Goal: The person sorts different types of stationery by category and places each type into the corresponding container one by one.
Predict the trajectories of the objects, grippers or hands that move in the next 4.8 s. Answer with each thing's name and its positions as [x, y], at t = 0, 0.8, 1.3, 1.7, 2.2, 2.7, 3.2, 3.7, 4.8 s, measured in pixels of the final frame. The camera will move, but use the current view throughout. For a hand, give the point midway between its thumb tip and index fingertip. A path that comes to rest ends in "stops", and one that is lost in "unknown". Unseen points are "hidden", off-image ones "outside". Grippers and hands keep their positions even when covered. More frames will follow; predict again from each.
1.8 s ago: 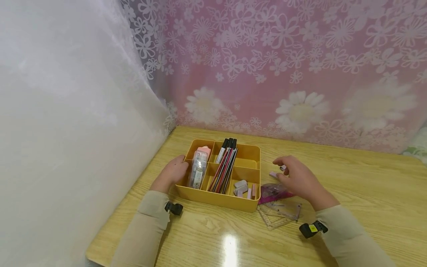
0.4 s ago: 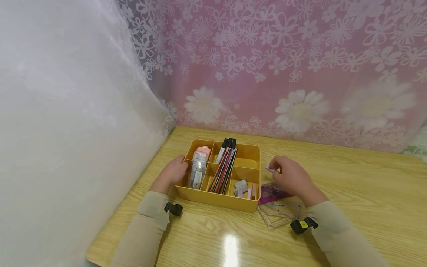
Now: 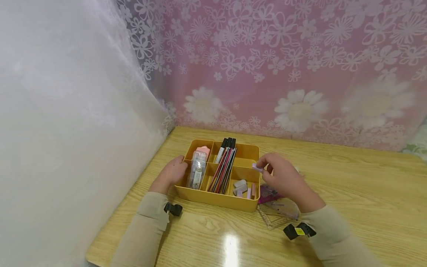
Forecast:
lilac eraser: [258, 168] [250, 182] stops
small sleeved eraser: [284, 166] [284, 166] [284, 166] [284, 166] [287, 170] [277, 173] [265, 176] [255, 188] hidden
right hand: [265, 170] [272, 164] [288, 163] [285, 167] [288, 173] [285, 173] [269, 175] [260, 178] [294, 170]

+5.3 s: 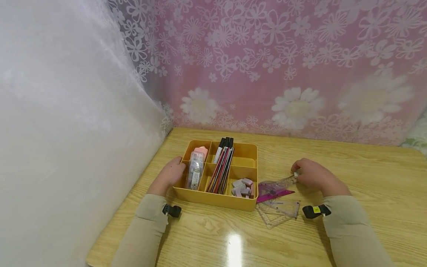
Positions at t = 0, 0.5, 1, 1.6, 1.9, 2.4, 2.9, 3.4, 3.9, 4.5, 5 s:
white eraser: [296, 174] [296, 169] [286, 162] [259, 176] [252, 181] [248, 189] stops
clear ruler with dark logo: [282, 183] [282, 183] [282, 183] [282, 183] [282, 183] [282, 183] [282, 183] [278, 185] [277, 186] [276, 184] [280, 163]
right hand: [300, 175] [299, 169] [289, 163] [265, 177] [257, 180] [263, 175] [283, 173] [286, 183] [287, 185] [290, 182] [289, 169]

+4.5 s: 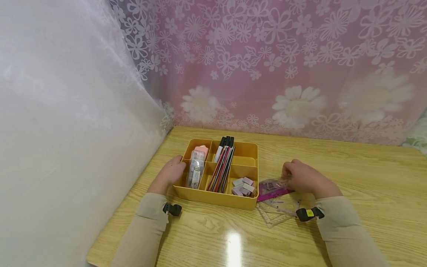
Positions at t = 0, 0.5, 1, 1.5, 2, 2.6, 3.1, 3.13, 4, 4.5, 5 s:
clear ruler with dark logo: [277, 182] [282, 162] [269, 138] [240, 148] stops
clear straight ruler: hidden [275, 186] [275, 186] [275, 186] [275, 186] [275, 186] [275, 186] [275, 186] [267, 186] [273, 165] [272, 157]
right hand: [291, 181] [290, 168] [271, 137] [245, 145] [247, 139] [258, 148] [273, 178] [273, 180] [276, 188] [276, 169] [275, 132]

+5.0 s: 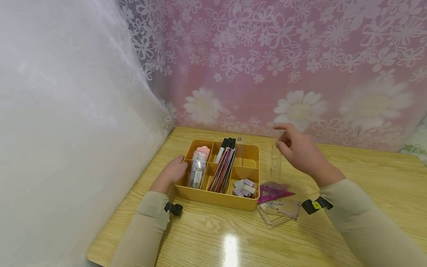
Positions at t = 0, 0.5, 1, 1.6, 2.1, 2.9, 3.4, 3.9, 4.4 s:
clear straight ruler: [276, 157] [264, 141] [254, 149] [249, 150] stops
tinted clear protractor: [270, 188] [270, 188] [270, 188] [270, 188] [270, 188] [270, 188] [268, 187] [268, 187] [271, 179]
right hand: [278, 134] [268, 120] [256, 135] [257, 139] [261, 146] [274, 183] [277, 192] [277, 191] [280, 181]

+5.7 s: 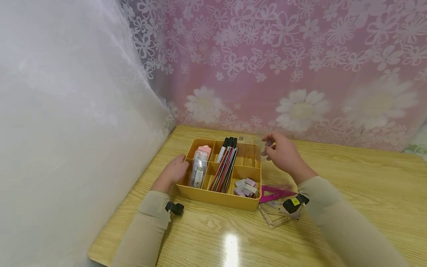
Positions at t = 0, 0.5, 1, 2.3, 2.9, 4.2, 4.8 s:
tinted clear protractor: [266, 149] [249, 151] [247, 160] stops
pale pink clear set square: [279, 190] [279, 190] [279, 190] [274, 191] [275, 186] [259, 149] [248, 153]
right hand: [268, 144] [258, 150] [266, 152] [280, 191] [283, 188] [266, 135] [257, 146]

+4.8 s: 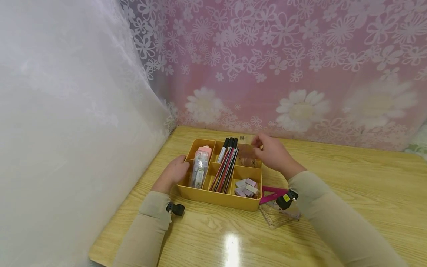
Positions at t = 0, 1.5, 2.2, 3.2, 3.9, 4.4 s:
magenta set square: [271, 194] [267, 194] [265, 193] [280, 165] [260, 143] [252, 156]
right hand: [257, 147] [269, 190] [267, 192] [283, 157] [268, 138] [264, 147]

